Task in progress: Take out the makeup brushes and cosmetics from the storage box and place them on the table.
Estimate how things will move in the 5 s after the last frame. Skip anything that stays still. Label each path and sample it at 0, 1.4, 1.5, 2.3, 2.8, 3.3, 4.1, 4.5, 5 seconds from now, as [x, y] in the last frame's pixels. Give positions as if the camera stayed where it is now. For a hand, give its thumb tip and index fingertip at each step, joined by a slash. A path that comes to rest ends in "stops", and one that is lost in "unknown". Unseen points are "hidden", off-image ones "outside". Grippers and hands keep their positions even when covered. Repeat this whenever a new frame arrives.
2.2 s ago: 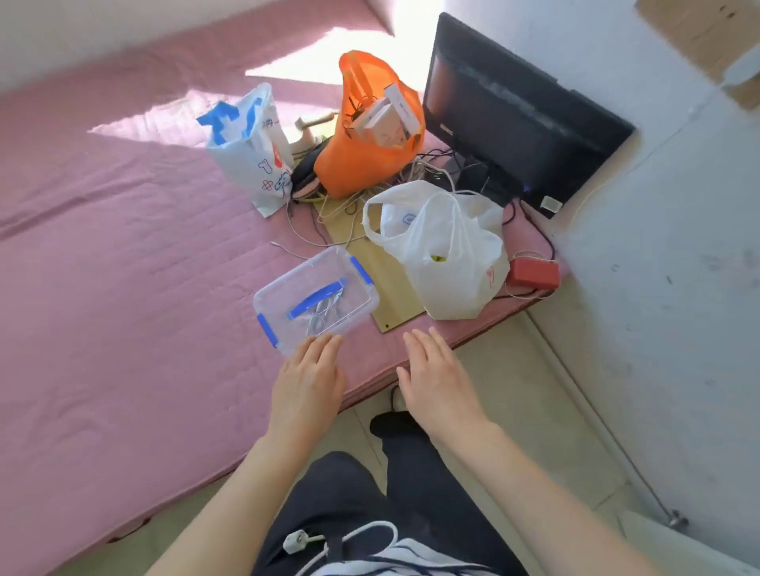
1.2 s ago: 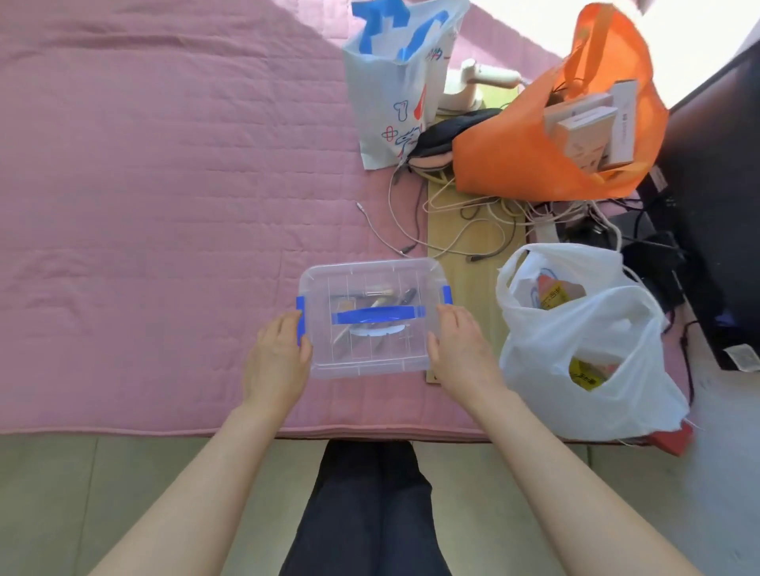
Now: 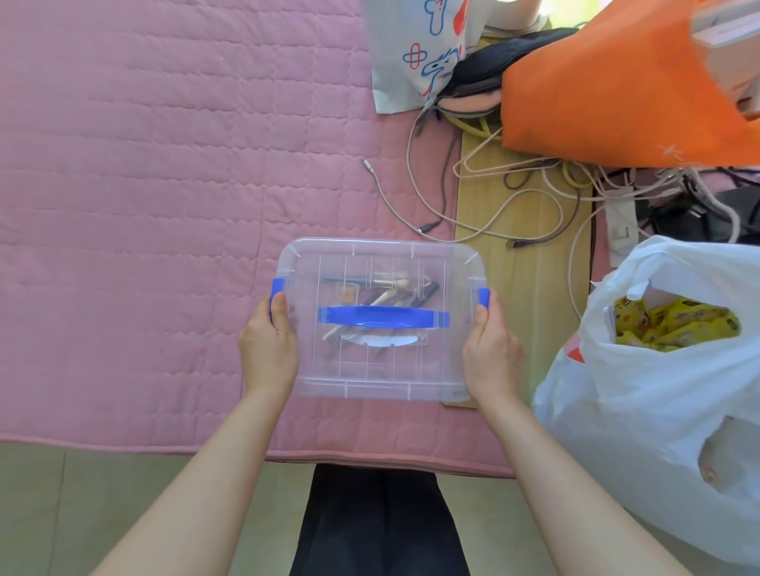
clear plastic lid with blue handle: [381, 317] [381, 322] [379, 320] [384, 181] [372, 165] [370, 190] stops
left hand: [272, 297]/[288, 312] [373, 331]/[376, 303] [376, 327]/[377, 304] [379, 185]/[377, 173] [359, 179]/[362, 162] [346, 196]/[357, 187] [337, 204]/[342, 185] [339, 285]/[344, 277] [345, 305]/[335, 291]
right hand: [481, 311]/[492, 287] [396, 336]/[396, 303] [398, 334]/[396, 303] [404, 199]/[406, 172] [386, 170]/[382, 153] [391, 196]/[384, 179] [398, 219]/[402, 189] [399, 302]/[405, 273] [408, 328]/[424, 317]

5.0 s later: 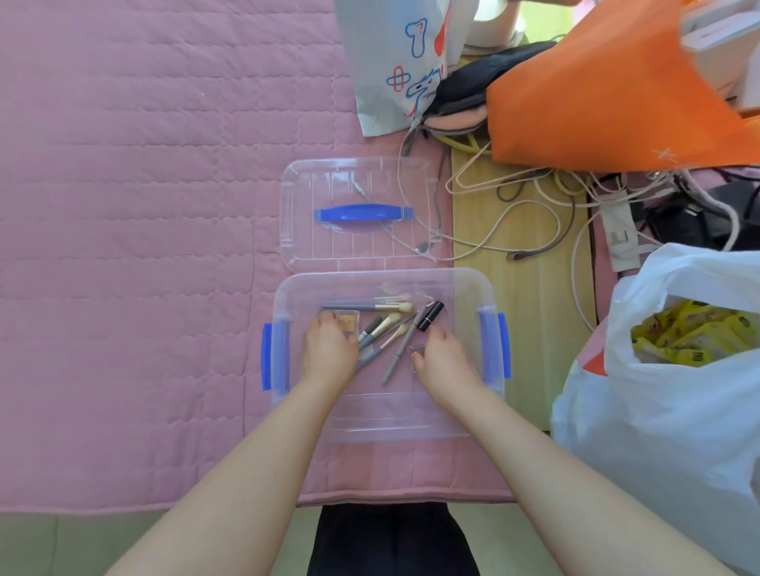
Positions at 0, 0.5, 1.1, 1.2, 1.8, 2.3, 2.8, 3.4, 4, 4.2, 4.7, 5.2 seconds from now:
white makeup pencil with dark cap: [368, 329] [368, 329] [368, 329] [372, 328] [367, 323] [359, 323] [356, 325] [355, 322] [349, 334] [347, 346] outside hidden
orange eyeshadow in clear square case: [346, 321] [351, 318] hidden hidden hidden hidden hidden hidden [363, 352] [365, 366] [306, 558] hidden
black lipstick tube: [430, 316] [430, 316] [430, 316] [430, 316] [434, 313] [433, 318] [426, 312] [431, 307] [421, 324] [413, 334] [407, 458] hidden
silver makeup pencil: [404, 346] [404, 346] [404, 346] [404, 346] [404, 346] [415, 361] [424, 333] [439, 308] [421, 347] [422, 361] [440, 543] hidden
left hand: [347, 334]/[335, 319] [355, 326]/[331, 317] [355, 337]/[336, 323] [361, 340]/[341, 329] [352, 329]/[352, 326] [353, 336]/[343, 333] [361, 335]/[357, 335] [357, 328]/[366, 332] [370, 322]/[365, 332] [360, 331]/[363, 344] [264, 520]/[306, 496] unknown
right hand: [415, 353]/[430, 339] [425, 346]/[432, 332] [412, 366]/[426, 352] [413, 366]/[421, 357] [402, 325]/[411, 334] [408, 337]/[423, 344] [430, 322]/[443, 320] [422, 311]/[440, 320] [419, 326]/[418, 334] [414, 337]/[410, 350] [401, 477]/[402, 500] unknown

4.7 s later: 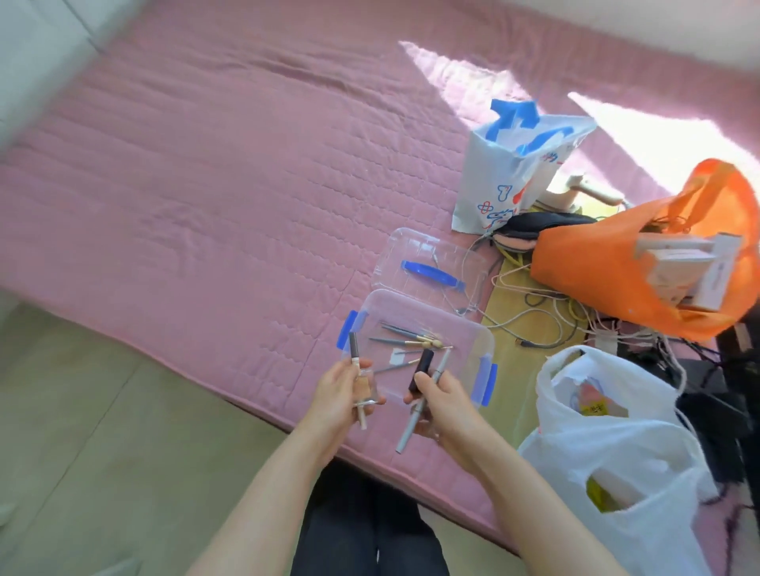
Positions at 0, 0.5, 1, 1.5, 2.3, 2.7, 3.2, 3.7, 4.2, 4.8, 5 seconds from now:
white makeup pencil with dark cap: [357, 378] [177, 499] outside outside outside outside outside outside outside outside outside
orange eyeshadow in clear square case: [366, 387] [170, 522] outside outside outside outside outside outside outside outside outside
black lipstick tube: [422, 369] [242, 446] outside outside outside outside outside outside outside outside outside
silver makeup pencil: [424, 400] [227, 527] outside outside outside outside outside outside outside outside outside
pinkish eyeshadow in clear square case: hidden [265, 516] outside hidden hidden hidden hidden hidden hidden hidden hidden
left hand: [355, 366]/[373, 367] [145, 495]/[177, 484] outside outside outside outside outside outside outside outside outside
right hand: [415, 378]/[412, 387] [239, 461]/[236, 471] outside outside outside outside outside outside outside outside outside

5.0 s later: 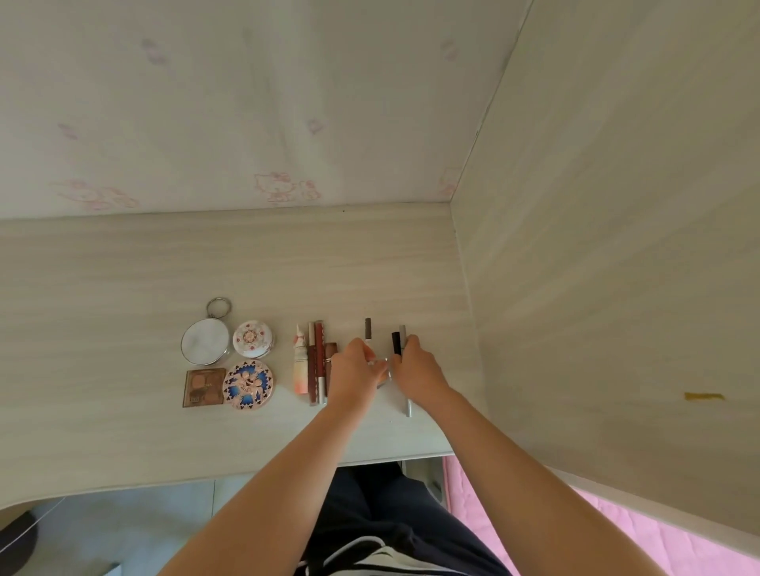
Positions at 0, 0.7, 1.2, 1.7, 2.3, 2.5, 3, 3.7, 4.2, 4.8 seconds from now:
white makeup pencil with dark cap: [368, 344] [356, 337] [352, 342] [356, 341] [347, 339] [351, 341] [351, 341] [351, 341] [351, 341] hidden
black lipstick tube: [397, 343] [374, 346] [371, 347] [371, 347] [371, 347] [371, 347] [371, 347] [371, 347] [371, 347] hidden
silver makeup pencil: [406, 371] [393, 372] [395, 349] [384, 343] [384, 343] [384, 343] [384, 343] [384, 343] [384, 343] hidden
left hand: [382, 360]/[371, 360] [372, 367]/[358, 362] [365, 376]/[364, 370] [368, 382]/[360, 370] [365, 403]/[356, 381] [366, 403]/[358, 380] [346, 411]/[354, 378] [372, 525]/[409, 502] outside outside
right hand: [397, 355]/[402, 356] [384, 357]/[386, 354] [389, 351]/[395, 331] [408, 356]/[401, 355] [407, 365]/[403, 352] [402, 362]/[404, 352] [418, 397]/[417, 374] outside/[449, 560] outside outside

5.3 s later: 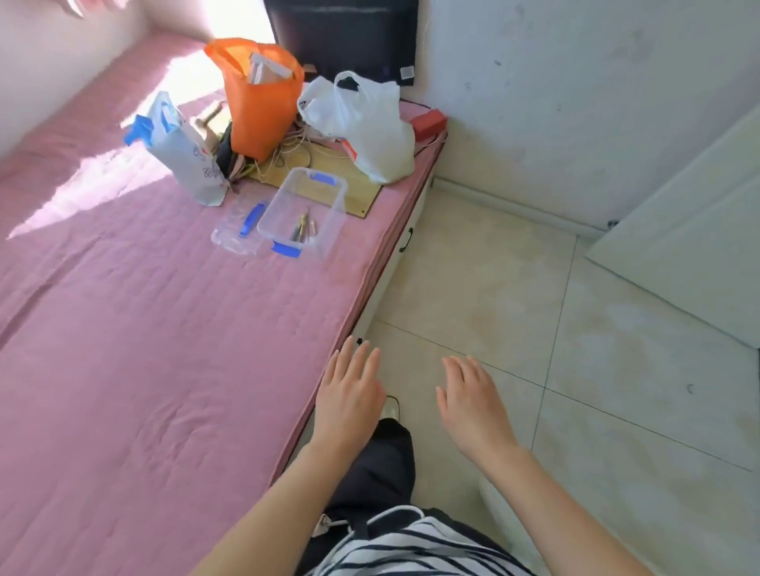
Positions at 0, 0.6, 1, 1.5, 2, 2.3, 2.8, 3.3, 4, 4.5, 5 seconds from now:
bunch of slim gray makeup brushes: [312, 228] [312, 228] [312, 228] [312, 228] [312, 228] [312, 228] [312, 228] [313, 234] [324, 222] [330, 225] [315, 227]
left hand: [368, 383]/[371, 357] [426, 243]/[426, 218] [448, 208]/[439, 192] [399, 203]/[385, 192] [327, 202]/[321, 195] [307, 206]/[297, 205] [298, 236]/[294, 238] [299, 244]/[297, 244] [296, 233]/[294, 232] [307, 247]/[301, 240] [301, 244]/[295, 242]
right hand: [439, 387]/[447, 358] [468, 232]/[476, 213] [480, 184]/[476, 168] [420, 157]/[411, 145] [347, 159]/[336, 150] [325, 178]/[317, 175] [310, 217]/[314, 219] [311, 228]/[317, 232] [319, 218]/[317, 219] [321, 218]/[325, 222] [308, 226]/[312, 229]

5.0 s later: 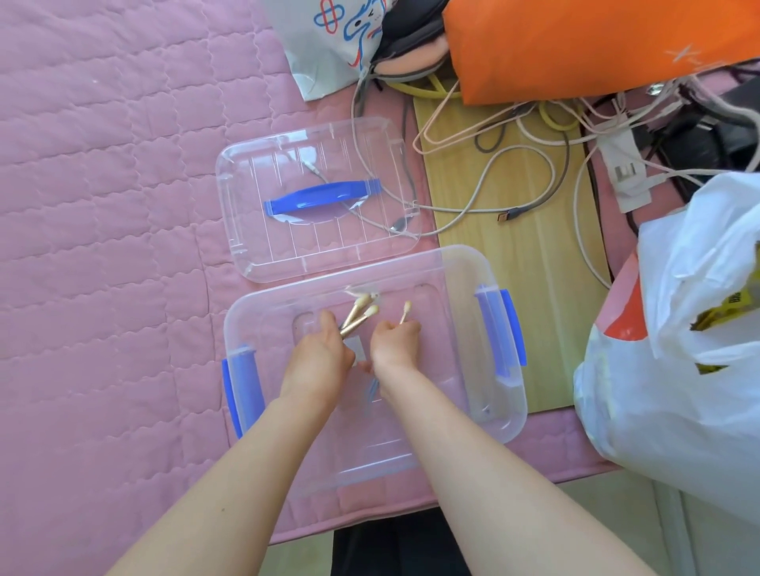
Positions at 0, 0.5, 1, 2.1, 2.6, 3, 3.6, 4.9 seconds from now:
bunch of slim gray makeup brushes: [393, 342] [386, 331] [416, 331] hidden hidden hidden hidden hidden
left hand: [331, 349]/[331, 330] [341, 350]/[336, 354] [338, 348]/[352, 349] unknown
right hand: [385, 327]/[389, 327] [380, 320]/[383, 327] [405, 313]/[402, 319] unknown

